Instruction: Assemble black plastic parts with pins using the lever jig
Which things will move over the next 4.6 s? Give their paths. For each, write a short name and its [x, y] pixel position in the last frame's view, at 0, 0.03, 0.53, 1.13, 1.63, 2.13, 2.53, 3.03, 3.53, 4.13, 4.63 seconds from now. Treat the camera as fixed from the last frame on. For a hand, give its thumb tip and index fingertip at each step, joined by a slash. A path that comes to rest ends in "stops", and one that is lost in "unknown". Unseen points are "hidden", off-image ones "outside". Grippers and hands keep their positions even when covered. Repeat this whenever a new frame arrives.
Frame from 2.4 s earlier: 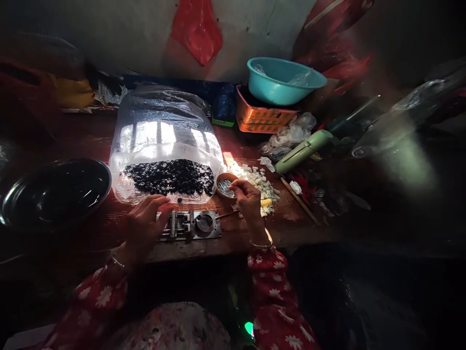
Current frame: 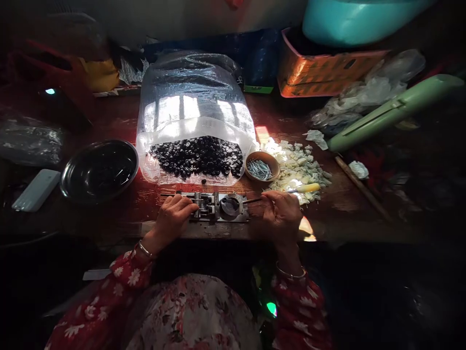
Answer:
metal jig lever with yellow handle: [282, 194] [282, 195] [283, 201] [264, 249] [248, 257] [226, 261] [237, 259] [279, 224] [283, 205] [282, 193] [280, 193]
left hand: [189, 208]/[197, 209] [189, 209]/[197, 209] [184, 206]/[185, 198] [190, 217]/[185, 193] [192, 219]/[186, 194] [193, 218]/[186, 194] [185, 210]/[187, 196] [190, 209]/[191, 211] [191, 204]/[189, 207] [125, 180]/[118, 187] [178, 176]/[179, 177]
right hand: [265, 196]/[261, 196] [265, 196]/[261, 196] [280, 200]/[280, 199] [269, 254]/[268, 270] [250, 266]/[250, 284] [225, 269]/[216, 277] [237, 268]/[235, 285] [275, 224]/[273, 221] [265, 209]/[257, 200] [253, 197]/[247, 195] [205, 181]/[200, 182]

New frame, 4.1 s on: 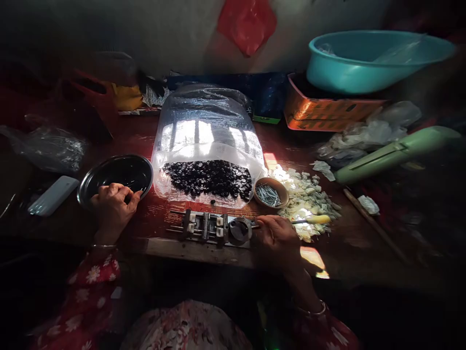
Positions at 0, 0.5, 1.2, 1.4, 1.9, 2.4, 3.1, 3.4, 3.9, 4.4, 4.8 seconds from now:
left hand: [139, 192]/[131, 199] [189, 194]/[189, 194] [192, 220]/[196, 219] [195, 226]/[196, 223] [198, 225]/[197, 223] [196, 228]/[195, 230] [189, 193]/[190, 190] [191, 190]/[192, 189] [193, 217]/[195, 218] stops
right hand: [262, 223]/[256, 219] [214, 201]/[209, 201] [220, 228]/[216, 229] [216, 229]/[215, 231] [216, 229]/[216, 231] [218, 231]/[215, 231] [218, 202]/[215, 201] [214, 191]/[212, 190] [224, 217]/[223, 212] [218, 221]/[214, 217] [218, 220]/[214, 221]

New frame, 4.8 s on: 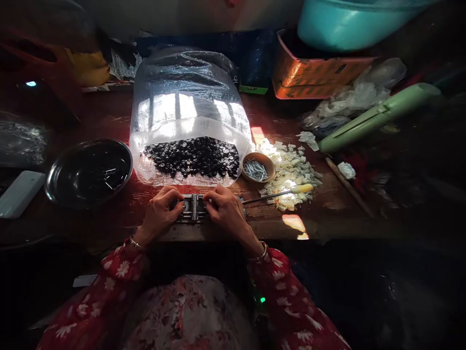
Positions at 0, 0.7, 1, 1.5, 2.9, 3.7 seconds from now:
right hand: [206, 201]/[203, 203] [253, 168]/[250, 168] [251, 166]/[247, 167] [257, 159]/[255, 162] [200, 201]/[194, 206] [195, 210]/[192, 213]

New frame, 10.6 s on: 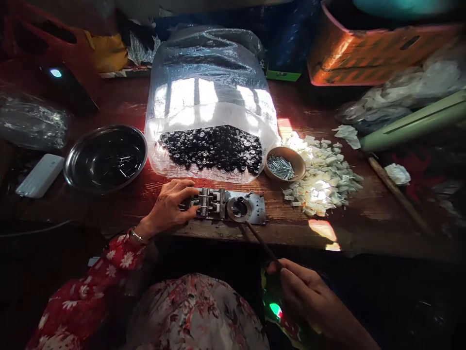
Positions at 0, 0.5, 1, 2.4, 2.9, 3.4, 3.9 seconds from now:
metal jig lever with yellow handle: [275, 261] [269, 264] [259, 267] hidden hidden hidden [288, 251]
left hand: [196, 205]/[200, 195] [196, 205]/[198, 196] [196, 205]/[199, 197] [206, 218]/[199, 188] [205, 220]/[202, 195] [191, 206]/[192, 191] [198, 207]/[205, 204]
right hand: [278, 266]/[269, 275] [270, 272]/[263, 285] [260, 275]/[251, 286] unknown

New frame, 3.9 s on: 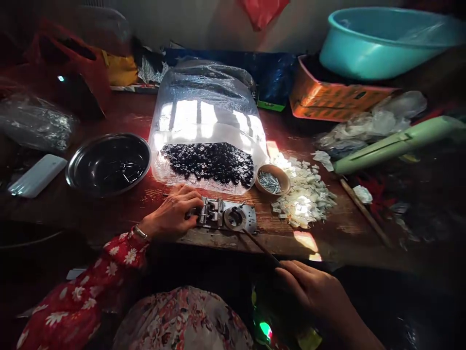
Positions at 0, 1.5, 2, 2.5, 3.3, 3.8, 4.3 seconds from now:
metal jig lever with yellow handle: [276, 261] [292, 208] stops
left hand: [195, 215]/[202, 212] [182, 179]/[181, 175] [182, 182]/[184, 180] [185, 190]/[187, 187] [197, 210]/[194, 209] [195, 214]/[195, 212] [193, 214]/[194, 214]
right hand: [277, 270]/[273, 270] [232, 193]/[228, 191] [209, 178]/[208, 178] [214, 181]/[209, 179] [221, 216]/[217, 212] [223, 222]/[214, 223] [219, 219]/[214, 217]

